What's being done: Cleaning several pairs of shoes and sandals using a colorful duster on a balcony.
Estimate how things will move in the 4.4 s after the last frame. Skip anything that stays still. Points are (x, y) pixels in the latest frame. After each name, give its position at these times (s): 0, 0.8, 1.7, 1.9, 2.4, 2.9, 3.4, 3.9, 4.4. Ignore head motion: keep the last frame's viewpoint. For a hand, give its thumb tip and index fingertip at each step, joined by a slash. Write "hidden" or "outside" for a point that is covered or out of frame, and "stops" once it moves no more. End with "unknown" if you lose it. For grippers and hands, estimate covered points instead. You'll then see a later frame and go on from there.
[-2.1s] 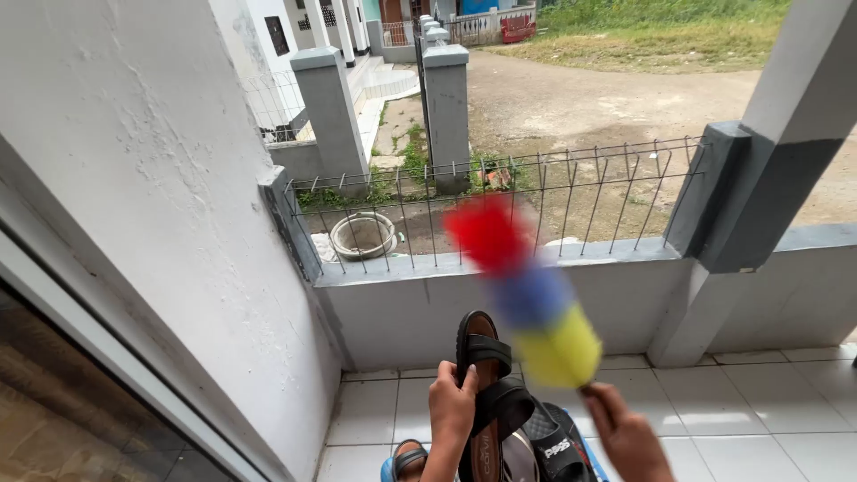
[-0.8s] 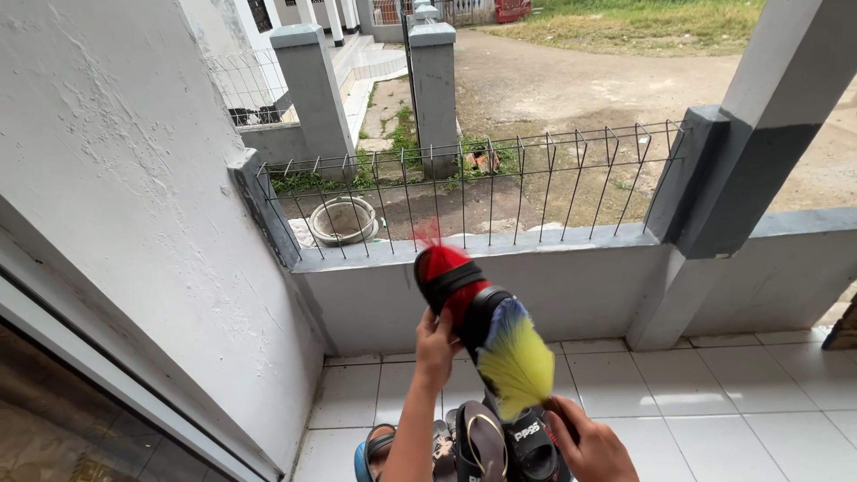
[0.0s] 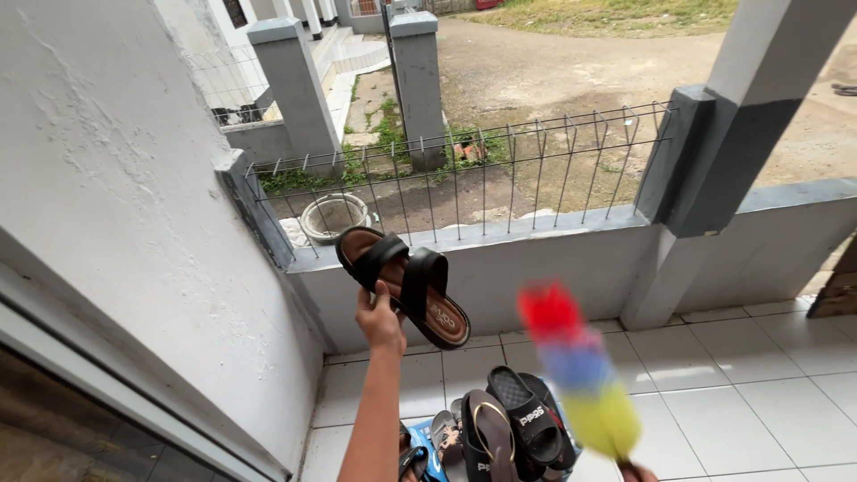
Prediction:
red, blue and yellow duster: hidden (563, 283) (531, 196) (545, 185) (499, 293) (523, 296) (538, 267) (575, 199) (626, 136)
black strap sandal with brown insole: (403, 287) (493, 335) (517, 341) (512, 338) (481, 347) (479, 314) (491, 293) (508, 268) (520, 189)
left hand: (384, 282)/(381, 275) (466, 314)/(467, 305) (525, 322)/(537, 332) (483, 309)/(520, 330) (464, 319)/(500, 327) (454, 311)/(490, 315) (479, 289)/(487, 289) (521, 266)/(496, 274) (532, 189)/(494, 199)

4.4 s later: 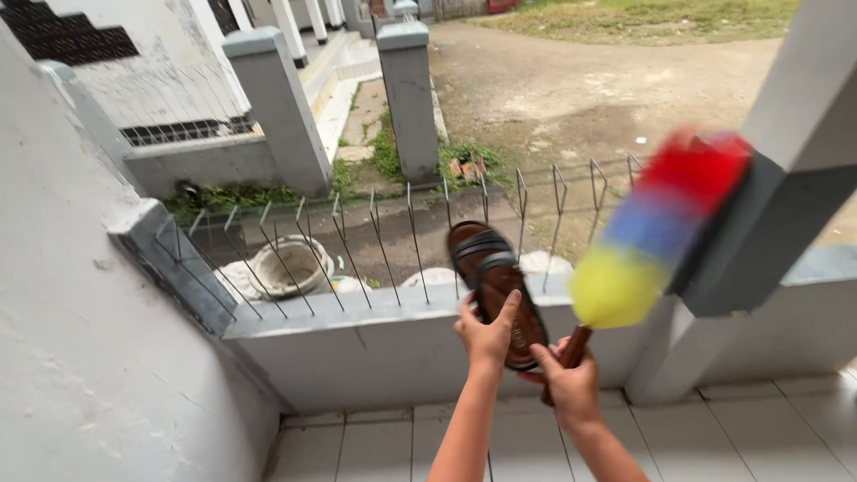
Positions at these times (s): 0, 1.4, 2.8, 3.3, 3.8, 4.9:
red, blue and yellow duster: (647, 238) (574, 167) outside outside outside (418, 436)
black strap sandal with brown insole: (497, 295) (509, 175) hidden hidden hidden (482, 195)
black strap sandal with brown insole: outside outside outside outside outside (295, 433)
left hand: (513, 298)/(463, 301) (488, 239)/(480, 238) outside outside outside (365, 471)/(299, 459)
right hand: (535, 348)/(556, 347) (515, 218)/(522, 227) outside unknown

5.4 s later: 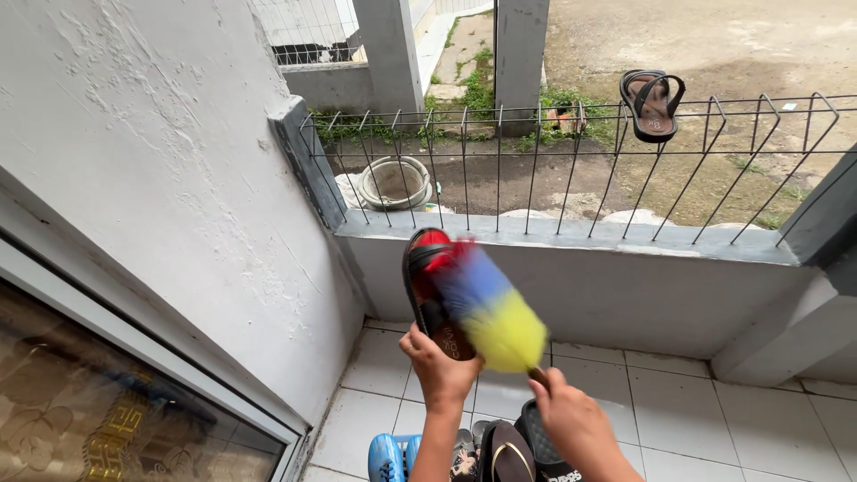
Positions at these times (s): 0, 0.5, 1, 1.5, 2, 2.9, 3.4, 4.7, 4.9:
red, blue and yellow duster: (482, 303) (531, 306) (513, 260) (494, 283) (507, 267) (488, 279) (568, 236) (645, 158) (640, 167)
black strap sandal with brown insole: (435, 297) (399, 313) (454, 328) (460, 310) (467, 329) (493, 313) (526, 258) (582, 119) (582, 130)
left hand: (483, 347)/(413, 321) (406, 320)/(414, 326) (425, 362)/(472, 340) (483, 339)/(486, 317) (465, 307)/(477, 306) (491, 337)/(516, 337) (547, 305)/(496, 278) (589, 175)/(546, 138) (592, 163)/(548, 140)
right hand: (536, 386)/(551, 391) (590, 420)/(584, 410) (557, 356)/(567, 371) (552, 390)/(552, 387) (560, 385)/(562, 389) (567, 369)/(575, 370) (607, 333)/(609, 342) (666, 252)/(674, 240) (661, 264)/(667, 251)

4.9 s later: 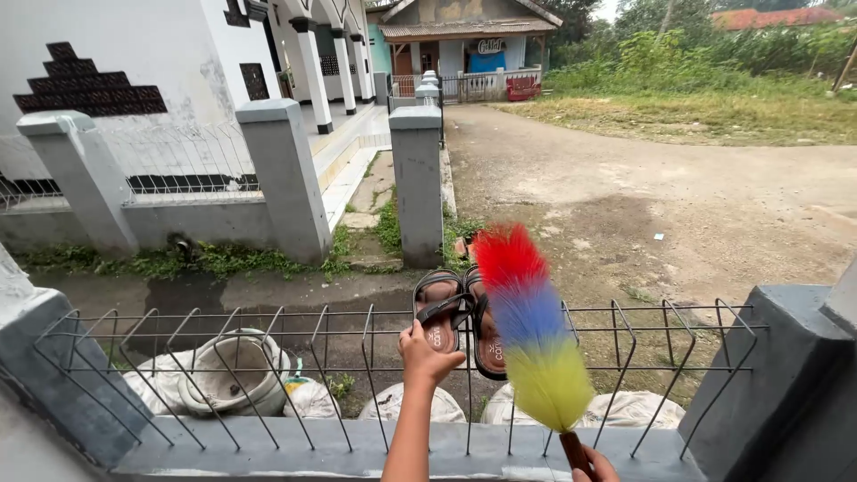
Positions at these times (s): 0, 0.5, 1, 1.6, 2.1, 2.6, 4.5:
red, blue and yellow duster: (534, 328) (509, 329) outside outside outside outside hidden
left hand: (463, 354)/(411, 319) (464, 376)/(395, 330) outside outside outside outside outside
right hand: (573, 465)/(579, 441) (551, 468)/(558, 443) outside outside outside outside unknown

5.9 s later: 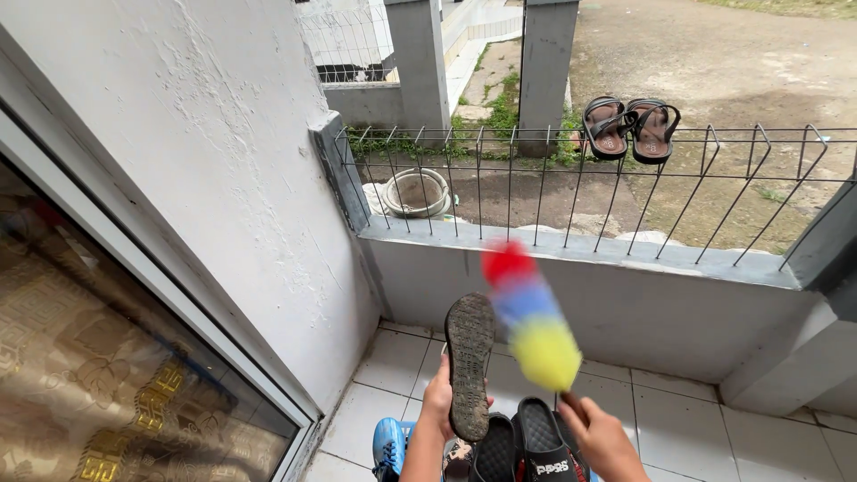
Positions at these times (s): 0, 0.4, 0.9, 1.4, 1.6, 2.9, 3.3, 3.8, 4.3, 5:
red, blue and yellow duster: (530, 316) (524, 294) (469, 320) (528, 276) (525, 250) (549, 361) (509, 332) (566, 299) (588, 191) (599, 101)
brown flip-flop with gold straps: (469, 366) (465, 338) (448, 352) (458, 299) (456, 290) (426, 284) (450, 312) (490, 321) (505, 169) (549, 108)
left hand: (443, 355)/(474, 364) (438, 331)/(465, 333) (431, 315)/(444, 314) (448, 314)/(434, 302) (448, 309)/(436, 297) (402, 292)/(426, 284) (440, 306)/(463, 299) (476, 326)/(509, 330) (518, 223)/(499, 207) (558, 143)/(544, 134)
right hand: (562, 410)/(566, 403) (550, 402)/(557, 407) (528, 415)/(535, 408) (550, 350)/(562, 364) (550, 350)/(561, 359) (566, 468)/(574, 466) (541, 442)/(550, 422) (580, 396)/(589, 407) (601, 288)/(600, 293) (620, 180)/(620, 180)

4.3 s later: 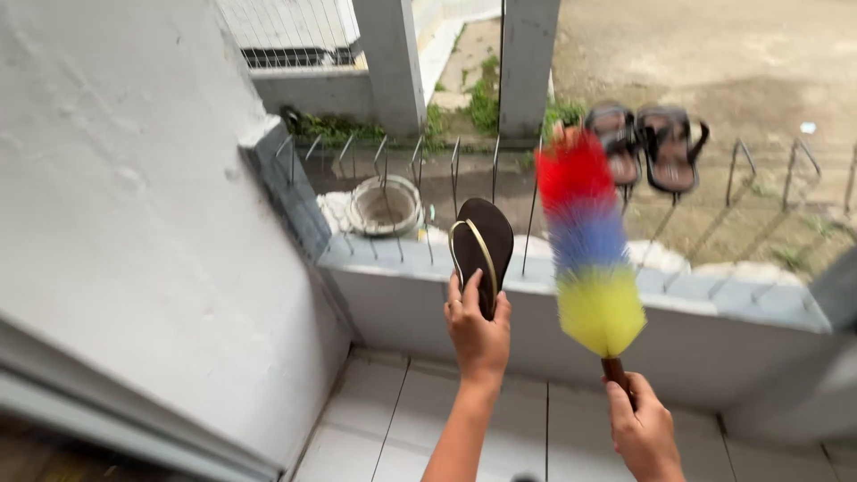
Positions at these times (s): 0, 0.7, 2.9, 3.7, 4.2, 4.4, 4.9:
red, blue and yellow duster: (589, 244) (595, 117) outside (411, 472) (380, 441) (470, 402) (459, 391)
brown flip-flop with gold straps: (481, 254) (536, 131) hidden (535, 160) stops
black slide sandal: hidden hidden outside (335, 444) (320, 451) (278, 474) outside
left hand: (501, 295)/(476, 272) (545, 167)/(527, 155) outside (353, 464)/(340, 464) (310, 478)/(302, 481) outside outside
right hand: (613, 380)/(609, 380) (625, 219)/(623, 216) outside outside/(519, 456) (508, 466)/(498, 440) (590, 414)/(579, 391) (572, 426)/(565, 404)

